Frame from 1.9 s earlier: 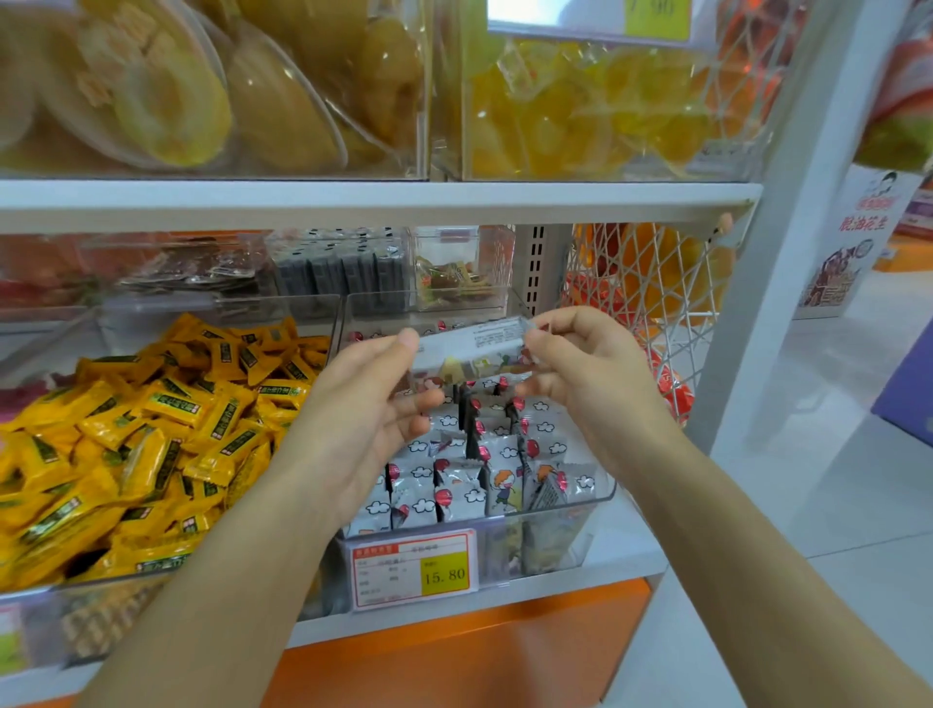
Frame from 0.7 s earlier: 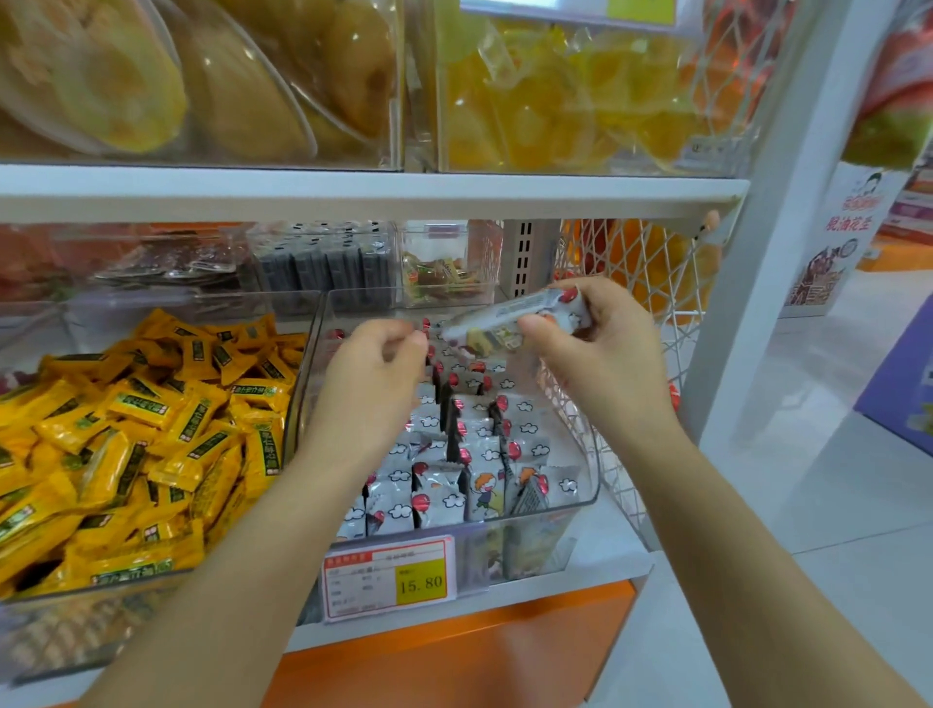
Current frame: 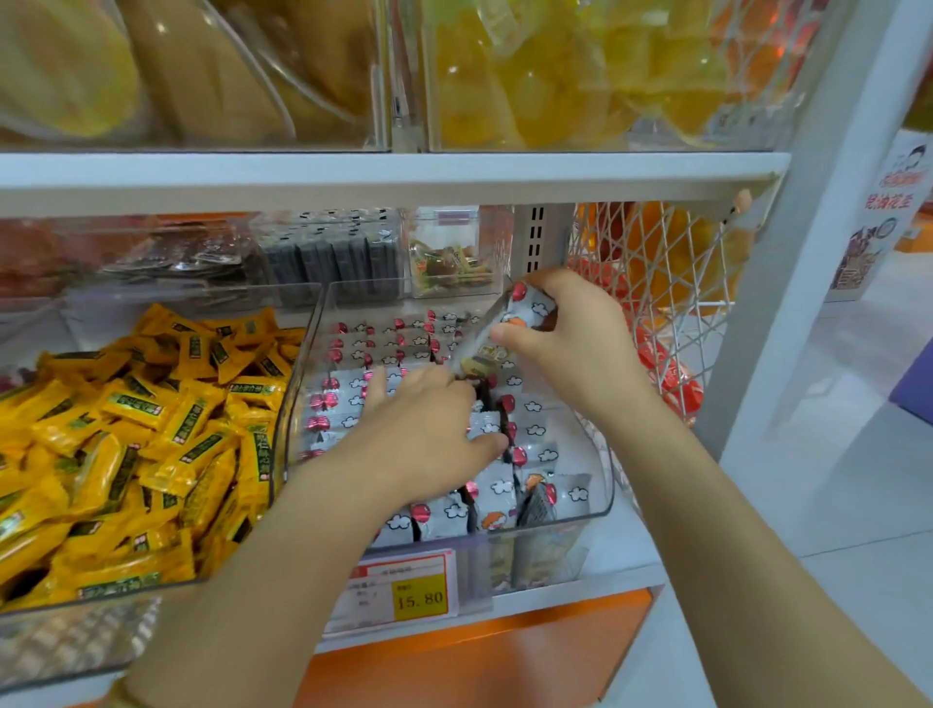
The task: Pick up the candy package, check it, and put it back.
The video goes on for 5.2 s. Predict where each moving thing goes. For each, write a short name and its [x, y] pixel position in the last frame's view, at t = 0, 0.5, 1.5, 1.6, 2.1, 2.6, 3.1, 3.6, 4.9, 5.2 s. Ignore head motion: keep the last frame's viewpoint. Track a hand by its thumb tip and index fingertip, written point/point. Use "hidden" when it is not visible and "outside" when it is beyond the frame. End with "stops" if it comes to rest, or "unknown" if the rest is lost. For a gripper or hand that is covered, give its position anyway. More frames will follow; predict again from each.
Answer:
silver cartoon candy package: hidden hidden [465, 330] [469, 325] [476, 344] [468, 338] [471, 355] [487, 383] [492, 317] [458, 345]
left hand: [506, 429]/[472, 399] [487, 424]/[467, 391] [402, 358]/[396, 306] [405, 351]/[395, 310] [395, 324]/[426, 353] [370, 311]/[386, 352] [402, 343]/[426, 321] [446, 365]/[448, 350] [464, 386]/[460, 404] [449, 396]/[444, 401]
right hand: [489, 319]/[507, 279] [471, 369]/[444, 376] [481, 281]/[476, 286] [510, 274]/[511, 275] [542, 321]/[535, 342] [539, 351]/[545, 341] [539, 338]/[544, 335] [529, 333]/[530, 366] [478, 299]/[501, 289] [435, 364]/[447, 337]

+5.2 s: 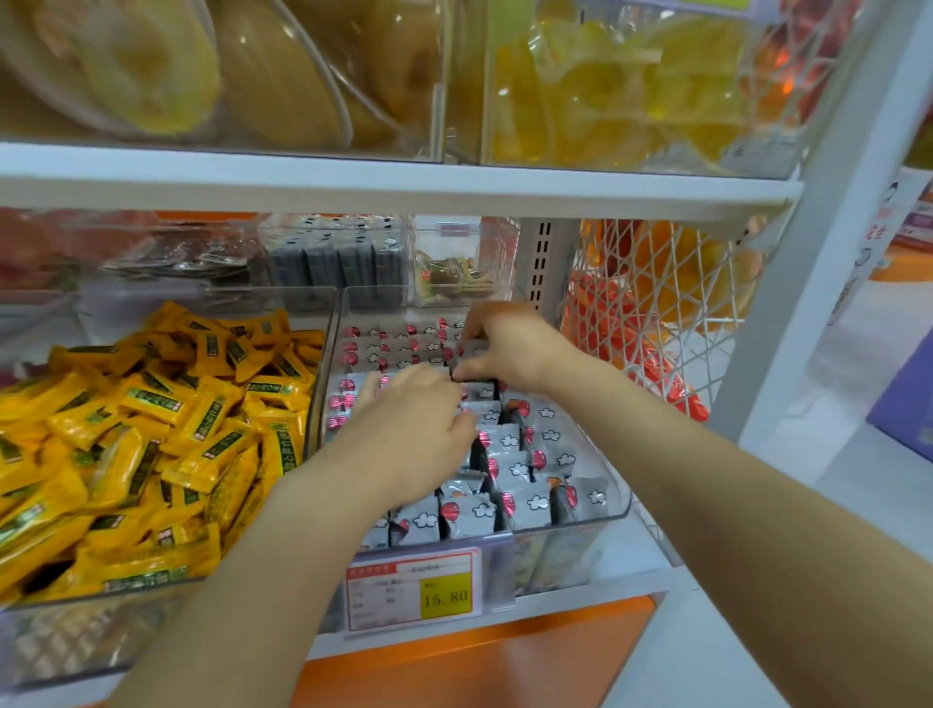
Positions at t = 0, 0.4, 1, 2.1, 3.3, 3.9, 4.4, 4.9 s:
silver cartoon candy package: hidden hidden [468, 321] [494, 334] [518, 376] [508, 344] [503, 288] hidden
left hand: [468, 400]/[459, 406] [466, 413]/[447, 419] [436, 348]/[432, 353] [426, 359]/[427, 342] [489, 341]/[477, 363] [463, 323]/[482, 350] [479, 388]/[441, 344] [475, 393]/[444, 357]
right hand: [450, 370]/[461, 344] [472, 327]/[454, 337] [495, 280]/[494, 289] [565, 346]/[570, 330] [558, 341]/[554, 347] [530, 347]/[527, 293] [508, 282]/[519, 262] [455, 350]/[452, 359]

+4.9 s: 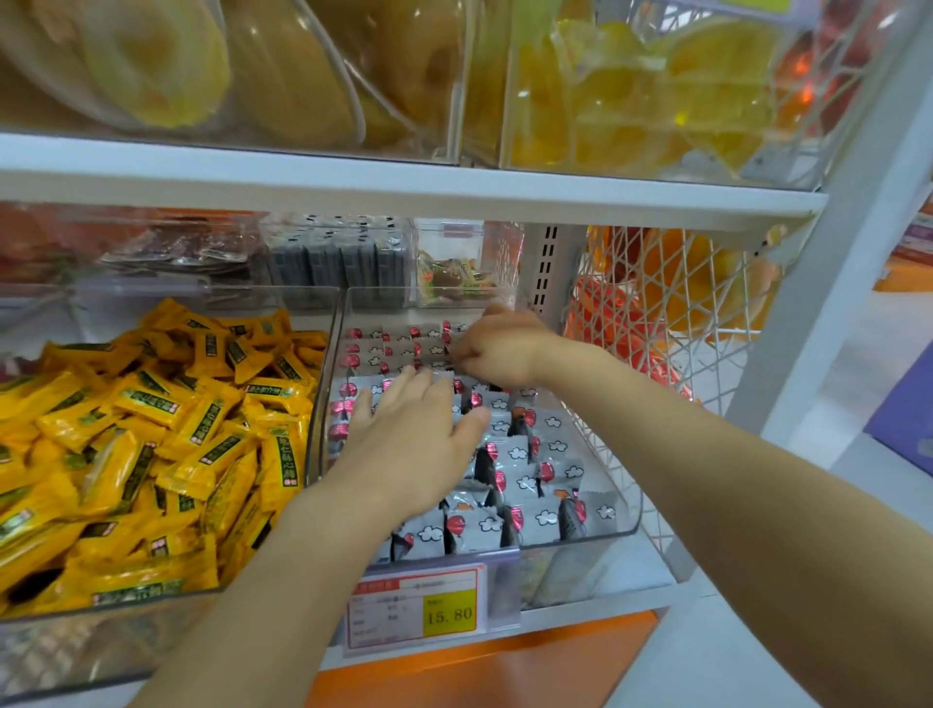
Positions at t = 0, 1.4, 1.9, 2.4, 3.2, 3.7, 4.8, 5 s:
silver cartoon candy package: hidden [509, 352] [493, 344] [499, 342] [515, 371] [517, 383] [483, 307] [475, 303]
left hand: [481, 401]/[449, 362] [430, 346]/[448, 367] [392, 329]/[414, 361] [417, 355]/[429, 343] [471, 354]/[476, 327] [477, 350]/[463, 380] [484, 392]/[463, 373] [482, 391]/[461, 381]
right hand: [459, 355]/[455, 363] [579, 338]/[575, 347] [582, 354]/[571, 352] [574, 358]/[580, 319] [562, 351]/[559, 339] [565, 342]/[558, 337] [488, 298]/[501, 280] [482, 298]/[485, 275]

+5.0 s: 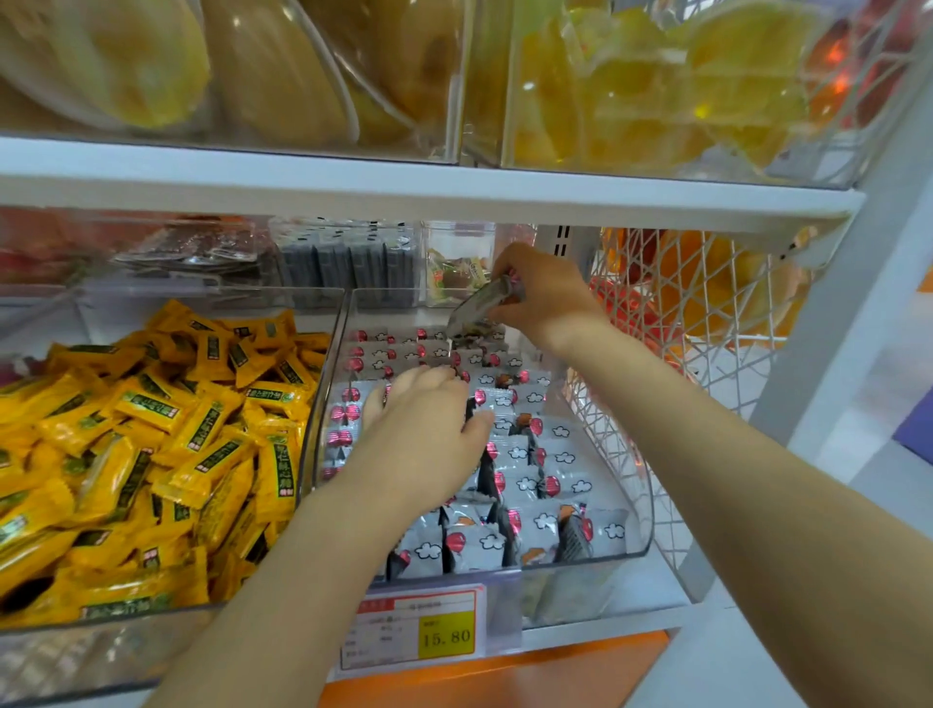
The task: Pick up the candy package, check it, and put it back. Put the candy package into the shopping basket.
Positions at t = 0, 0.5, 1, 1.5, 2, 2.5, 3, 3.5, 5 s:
silver cartoon candy package: [483, 305] [476, 330] hidden hidden hidden hidden hidden hidden hidden
silver cartoon candy package: hidden hidden hidden [458, 316] [471, 377] [471, 403] [473, 393] hidden outside
left hand: [487, 398]/[467, 386] [487, 400]/[465, 393] [483, 399]/[462, 390] [471, 388]/[454, 366] [472, 381]/[467, 311] [469, 347]/[461, 367] [477, 371]/[476, 350] [174, 352]/[152, 316] outside
right hand: [489, 300]/[492, 277] [472, 338]/[470, 308] [485, 284]/[465, 284] [465, 268]/[474, 288] [477, 346]/[487, 344] [485, 368]/[488, 368] [494, 363]/[499, 362] [286, 331]/[259, 282] outside

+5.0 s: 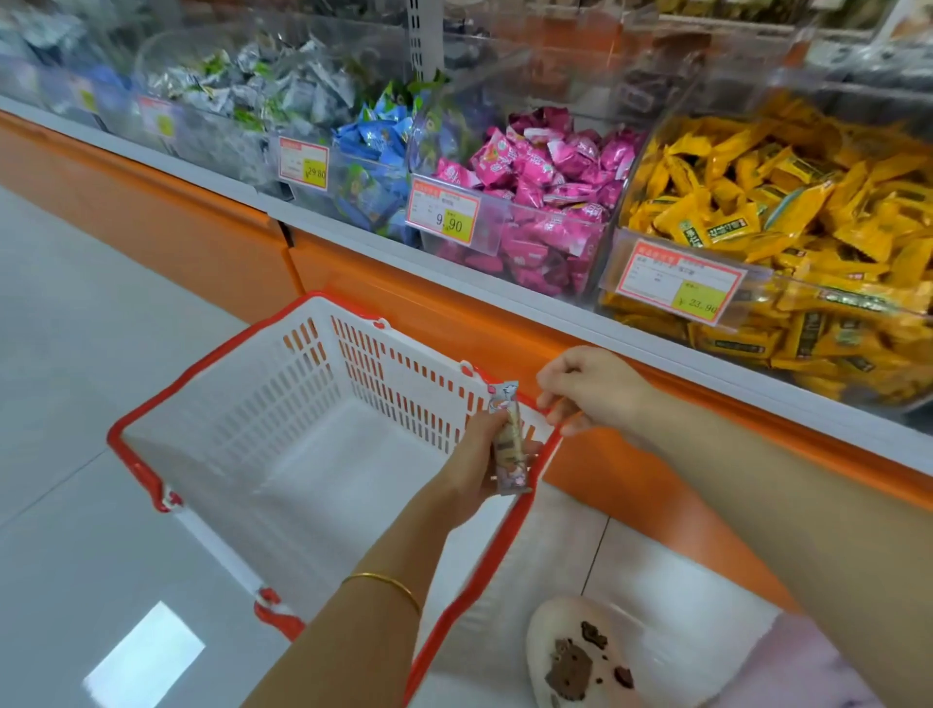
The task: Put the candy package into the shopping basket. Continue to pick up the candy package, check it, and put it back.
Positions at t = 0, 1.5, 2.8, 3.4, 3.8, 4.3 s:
silver cartoon candy package: [509, 439] [521, 542] hidden hidden hidden hidden
left hand: [509, 410]/[514, 414] [602, 415]/[600, 418] outside outside outside outside
right hand: [542, 378]/[538, 383] [646, 369]/[647, 382] outside outside outside outside

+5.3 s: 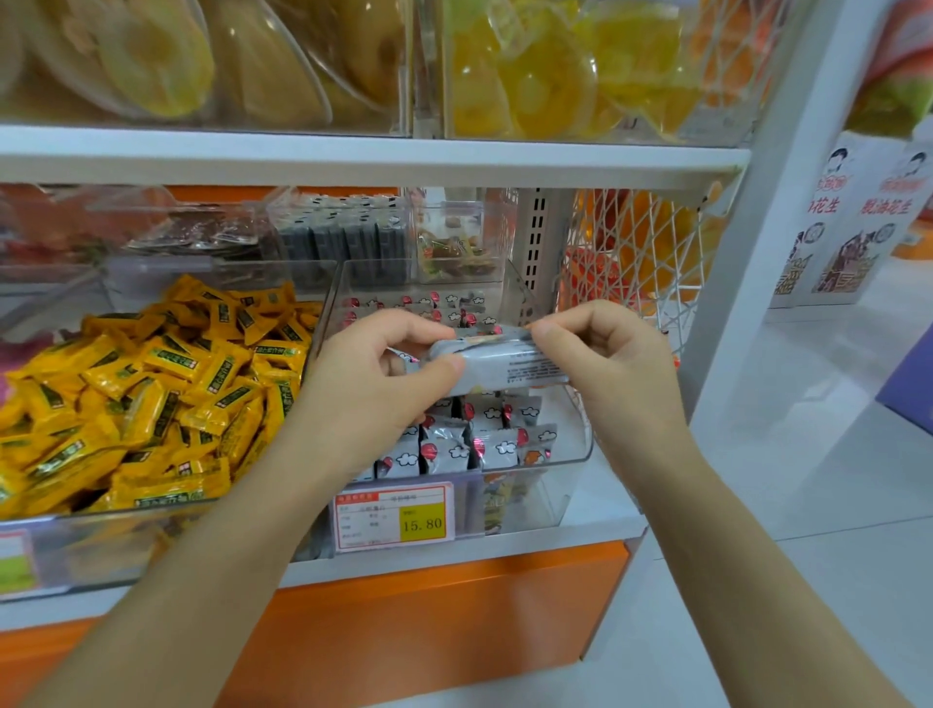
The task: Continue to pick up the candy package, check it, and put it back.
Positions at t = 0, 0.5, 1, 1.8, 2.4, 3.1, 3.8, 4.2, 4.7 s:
silver cartoon candy package: [493, 365] [491, 372] [471, 388] [488, 369] [615, 371] [535, 470] stops
silver cartoon candy package: hidden hidden hidden hidden hidden hidden [519, 426] [539, 375] [537, 368]
left hand: [458, 351]/[463, 327] [457, 349]/[461, 352] [448, 352]/[429, 393] [441, 337]/[444, 365] [538, 426]/[539, 424] [503, 406]/[494, 421] [486, 399]/[487, 416] [474, 376]/[486, 385] [473, 380]/[487, 390]
right hand: [533, 325]/[532, 339] [523, 328]/[528, 356] [510, 342]/[512, 361] [554, 376]/[529, 333] [624, 324]/[621, 324] [509, 439]/[528, 414] [502, 409]/[503, 393] [572, 313]/[572, 320] [586, 312]/[582, 322]

